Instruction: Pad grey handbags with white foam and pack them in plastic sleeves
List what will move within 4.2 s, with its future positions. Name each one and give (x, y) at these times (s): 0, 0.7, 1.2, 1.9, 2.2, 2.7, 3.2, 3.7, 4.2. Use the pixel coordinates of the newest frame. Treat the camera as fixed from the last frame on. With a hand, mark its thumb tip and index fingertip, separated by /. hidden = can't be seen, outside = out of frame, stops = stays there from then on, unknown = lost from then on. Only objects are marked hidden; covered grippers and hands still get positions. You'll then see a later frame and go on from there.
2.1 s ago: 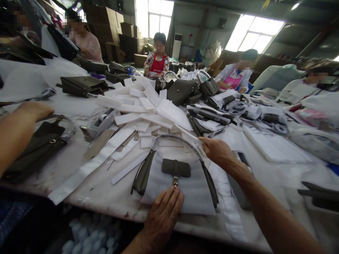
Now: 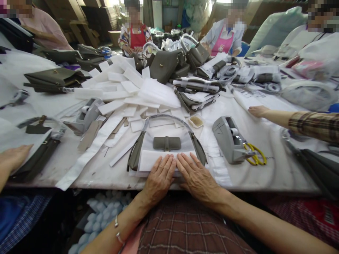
grey handbag: (167, 150) (166, 147) (161, 144) (160, 144) (158, 143) (158, 138) (156, 137) (159, 145) (161, 146)
white foam pad: (165, 161) (163, 156) (156, 151) (154, 150) (151, 147) (144, 141) (143, 141) (155, 149) (161, 157)
thin white wrapping strip: hidden hidden hidden hidden hidden (207, 157) (185, 169) (187, 186) (185, 189)
left hand: (173, 174)/(177, 162) (169, 166)/(176, 156) (168, 160)/(173, 147) (157, 157)/(164, 148) (155, 155)/(159, 145) (149, 149)/(147, 137) (148, 150)/(145, 138) (156, 159)/(162, 148) (164, 165)/(169, 156)
right hand: (182, 180)/(176, 162) (181, 167)/(175, 155) (179, 156)/(175, 150) (191, 128)/(194, 121) (200, 130)/(199, 130) (198, 153)/(199, 155) (190, 147)/(191, 140) (190, 160)/(188, 158) (168, 126)/(173, 128)

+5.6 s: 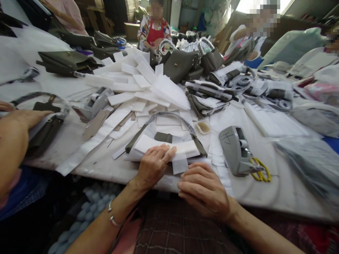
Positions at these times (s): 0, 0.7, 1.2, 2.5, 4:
grey handbag: (165, 143) (170, 144) (170, 146) stops
white foam pad: (166, 149) (170, 151) (171, 155) stops
thin white wrapping strip: (179, 157) (182, 157) (186, 160) (188, 173) (189, 157)
left hand: (167, 158)/(176, 149) (172, 160)/(182, 152) (177, 166)/(184, 158) (187, 170)/(189, 168) (184, 167)/(187, 169)
right hand: (180, 192)/(174, 186) (191, 185)/(187, 184) (191, 182)/(184, 183) (191, 207)/(185, 211) (188, 148)/(187, 151)

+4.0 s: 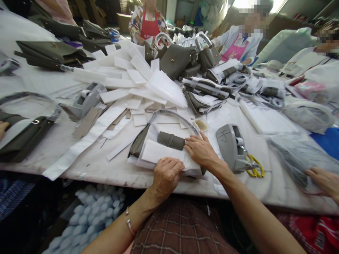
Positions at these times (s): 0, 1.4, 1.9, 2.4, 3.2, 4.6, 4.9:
thin white wrapping strip: (185, 157) (198, 182) (189, 161) (190, 150) (204, 151) (192, 153) (188, 156)
left hand: (181, 167)/(184, 169) (179, 172)/(187, 172) (184, 171)/(183, 158) (180, 162)/(185, 156) (194, 174)/(192, 161) stops
right hand: (185, 147)/(184, 150) (191, 207)/(190, 211) (184, 154)/(182, 156) (183, 151)/(185, 151) (246, 147)/(244, 147) (221, 165)/(223, 172) (187, 151)/(188, 153)

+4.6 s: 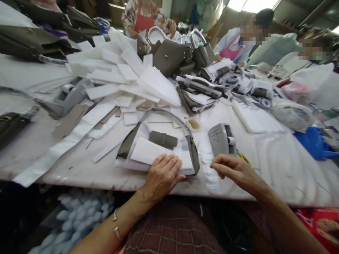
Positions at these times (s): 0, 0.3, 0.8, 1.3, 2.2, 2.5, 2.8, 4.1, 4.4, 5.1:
left hand: (186, 176)/(182, 162) (186, 176)/(182, 162) (185, 175)/(181, 162) (185, 176)/(181, 162) (156, 165)/(155, 154) (147, 149)/(148, 150) (146, 133)/(147, 133) (138, 168)/(147, 152) (128, 159)/(142, 150) (125, 160)/(136, 148)
right hand: (213, 166)/(215, 172) (179, 152)/(180, 153) (175, 151)/(177, 141) (179, 140)/(178, 131) (171, 169)/(160, 155) (160, 167)/(149, 152) (158, 165)/(145, 154) (152, 166)/(147, 152) (148, 171)/(149, 150) (150, 167)/(148, 152)

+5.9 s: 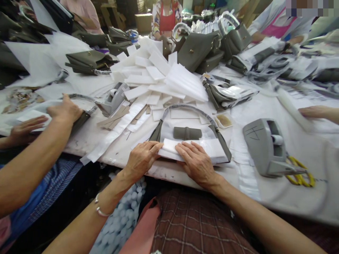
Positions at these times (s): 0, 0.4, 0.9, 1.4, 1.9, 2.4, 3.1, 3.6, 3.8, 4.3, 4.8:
grey handbag: (189, 140) (189, 139) (189, 138) (188, 137) (179, 129) (175, 127) (178, 124) (183, 124) (182, 124) (187, 143) (183, 144)
white foam pad: (192, 149) (193, 148) (192, 145) (190, 142) (169, 125) (165, 123) (168, 122) (172, 122) (172, 121) (190, 151) (189, 150)
thin white wrapping strip: (213, 148) (213, 148) (213, 148) (213, 148) (187, 131) (182, 125) (185, 127) (189, 128) (188, 128) (204, 147) (204, 147)
thin white wrapping strip: hidden hidden hidden hidden hidden (214, 148) (192, 166) (190, 173) (190, 173) (199, 188) (195, 185)
left hand: (157, 152)/(162, 145) (163, 160)/(173, 152) (167, 155)/(178, 147) (165, 152)/(174, 145) (153, 147)/(150, 134) (153, 146)/(147, 134) (153, 147)/(147, 137) (153, 148)/(149, 138) (153, 149)/(149, 139) (164, 163)/(172, 157) (166, 162)/(172, 157)
right hand: (181, 158)/(175, 147) (183, 156)/(175, 147) (177, 157)/(175, 142) (187, 143)/(186, 133) (220, 121)/(220, 118) (210, 147)/(212, 147) (205, 138)/(204, 134) (193, 130)/(191, 126) (223, 114)/(223, 111) (191, 127)/(185, 123) (175, 127)/(177, 128)

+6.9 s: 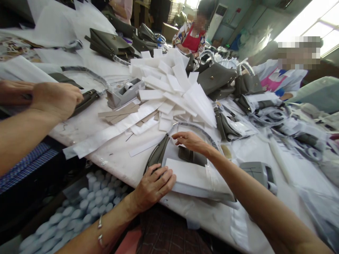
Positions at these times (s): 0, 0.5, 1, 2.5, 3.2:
grey handbag: (189, 168) (192, 168) (200, 169) (200, 169) (196, 167)
white foam pad: (195, 176) (199, 177) (207, 177) (205, 177) (200, 174)
thin white wrapping strip: (174, 133) (192, 222) (179, 133) (186, 175) (196, 177)
left hand: (169, 183)/(176, 178) (173, 184)/(180, 179) (187, 187)/(193, 180) (180, 184)/(188, 178) (181, 183)/(193, 177)
right hand: (180, 139)/(173, 139) (196, 149)/(195, 149) (186, 141)/(181, 138) (183, 144)/(179, 144) (186, 142)/(185, 142)

